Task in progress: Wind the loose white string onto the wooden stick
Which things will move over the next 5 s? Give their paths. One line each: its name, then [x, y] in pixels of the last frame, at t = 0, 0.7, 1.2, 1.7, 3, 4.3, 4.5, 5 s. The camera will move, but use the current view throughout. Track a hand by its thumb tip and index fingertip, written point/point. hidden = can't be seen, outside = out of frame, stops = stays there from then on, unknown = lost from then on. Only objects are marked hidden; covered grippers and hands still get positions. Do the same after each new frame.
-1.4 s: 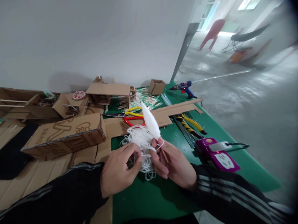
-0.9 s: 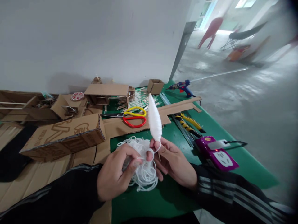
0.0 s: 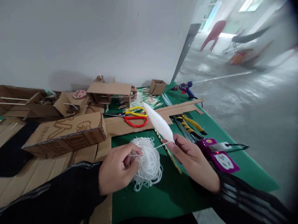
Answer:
wooden stick wound with white string: [160, 124] [161, 145] [152, 161] [124, 178] [84, 160] [127, 118] [124, 122] [120, 122]
pile of loose white string: [146, 163] [147, 158] [150, 171] [154, 178] [142, 164] stops
left hand: [137, 158]/[140, 156] [134, 151]/[135, 134] [145, 173]/[150, 157] [147, 178]/[152, 154] [117, 154]/[118, 142] [110, 135]/[104, 119] [136, 136]/[139, 130] [141, 133]/[141, 130]
right hand: [168, 143]/[167, 146] [187, 154]/[183, 153] [176, 151]/[170, 152] [152, 159]/[154, 166] [157, 144]/[151, 137] [162, 130]/[157, 128] [162, 134]/[154, 131] [150, 138]/[145, 137]

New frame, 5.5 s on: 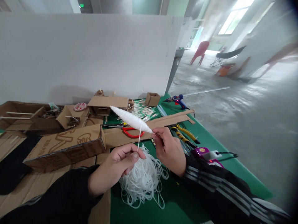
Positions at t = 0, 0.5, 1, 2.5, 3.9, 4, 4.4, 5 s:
wooden stick wound with white string: [132, 120] [124, 136] [119, 136] [108, 142] [102, 176] [107, 188] [132, 176] [139, 151]
pile of loose white string: [142, 176] [140, 175] [140, 175] [137, 173] [136, 170] [139, 172] [132, 151] [137, 175]
left hand: [139, 151]/[143, 159] [135, 144]/[136, 150] [133, 142]/[129, 159] [136, 146]/[137, 143] [132, 167]/[133, 162] [133, 172]/[136, 166] [133, 171]/[137, 167] [131, 167]/[130, 157]
right hand: [155, 135]/[152, 132] [153, 138]/[152, 144] [149, 144]/[149, 144] [144, 152]/[147, 140] [140, 162]/[135, 148] [138, 173]/[131, 154] [138, 169]/[129, 156] [141, 164]/[137, 155]

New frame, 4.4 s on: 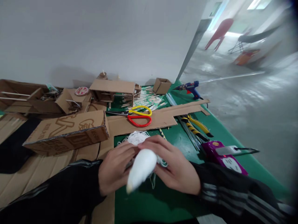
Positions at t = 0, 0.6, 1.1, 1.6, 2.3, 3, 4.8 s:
wooden stick wound with white string: [141, 168] [147, 141] [143, 144] [144, 145] [145, 144] [147, 141] [149, 138]
pile of loose white string: [139, 140] [143, 165] [141, 168] [144, 172] [144, 171] stops
left hand: [140, 162]/[146, 159] [138, 156]/[137, 146] [139, 152]/[138, 147] [142, 154]/[140, 149] [140, 152]/[136, 146] [135, 155]/[141, 158] [140, 155]/[136, 153]
right hand: [148, 161]/[138, 147] [150, 155]/[145, 145] [143, 158]/[139, 150] [147, 160]/[143, 155] [149, 159]/[144, 155] [148, 160]/[148, 158] [147, 159]/[149, 155]

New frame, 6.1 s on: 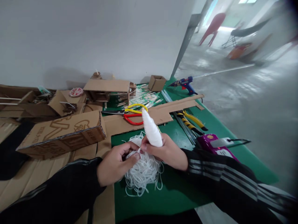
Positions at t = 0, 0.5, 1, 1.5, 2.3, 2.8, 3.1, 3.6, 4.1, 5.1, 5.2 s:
wooden stick wound with white string: [152, 129] [144, 137] [146, 133] [141, 139] [149, 131] [147, 134] [147, 134] [147, 135] [151, 136] [152, 133] [151, 133]
left hand: [140, 154]/[141, 155] [139, 157]/[135, 150] [134, 152]/[136, 151] [136, 154]/[135, 153] [131, 152]/[134, 152] [135, 153]/[135, 154] [134, 149]/[132, 152] [136, 156]/[136, 154] [134, 151]/[134, 153] [136, 155]/[135, 154] [136, 155]/[137, 154]
right hand: [141, 148]/[143, 149] [138, 157]/[139, 154] [139, 152]/[142, 152] [136, 160]/[136, 152] [139, 150]/[143, 150] [139, 153]/[141, 152] [140, 155]/[143, 154] [139, 155]/[142, 154] [140, 158]/[145, 156] [139, 152]/[143, 152] [139, 152]/[142, 152]

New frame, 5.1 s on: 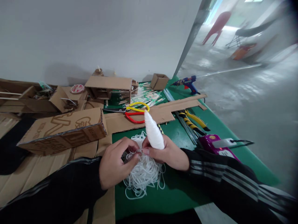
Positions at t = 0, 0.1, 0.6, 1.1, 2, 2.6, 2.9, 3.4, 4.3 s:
wooden stick wound with white string: [154, 131] [154, 131] [149, 136] [149, 133] [145, 139] [149, 134] [149, 133] [151, 130] [148, 134]
right hand: [141, 150]/[145, 151] [141, 150]/[144, 151] [141, 154]/[145, 153] [142, 153]/[143, 150] [141, 160]/[142, 153] [140, 156]/[143, 153] [140, 152]/[142, 151] [141, 149]/[142, 148] [142, 152]/[143, 151]

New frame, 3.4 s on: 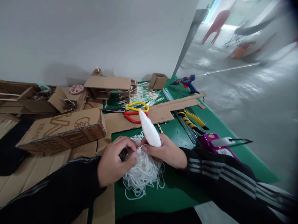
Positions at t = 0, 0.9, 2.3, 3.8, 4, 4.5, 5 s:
wooden stick wound with white string: [150, 129] [147, 133] [152, 127] [149, 128] [151, 125] [160, 121] [161, 123]
left hand: [134, 153]/[136, 154] [139, 155]/[136, 148] [139, 158]/[142, 158] [146, 168]/[143, 164] [146, 168]/[149, 161] [140, 160]/[142, 152] [142, 160]/[142, 158]
right hand: [140, 148]/[142, 148] [141, 152]/[142, 151] [144, 146]/[147, 146] [141, 146]/[145, 141] [142, 143]/[145, 140] [149, 143]/[149, 138] [150, 148]/[149, 142]

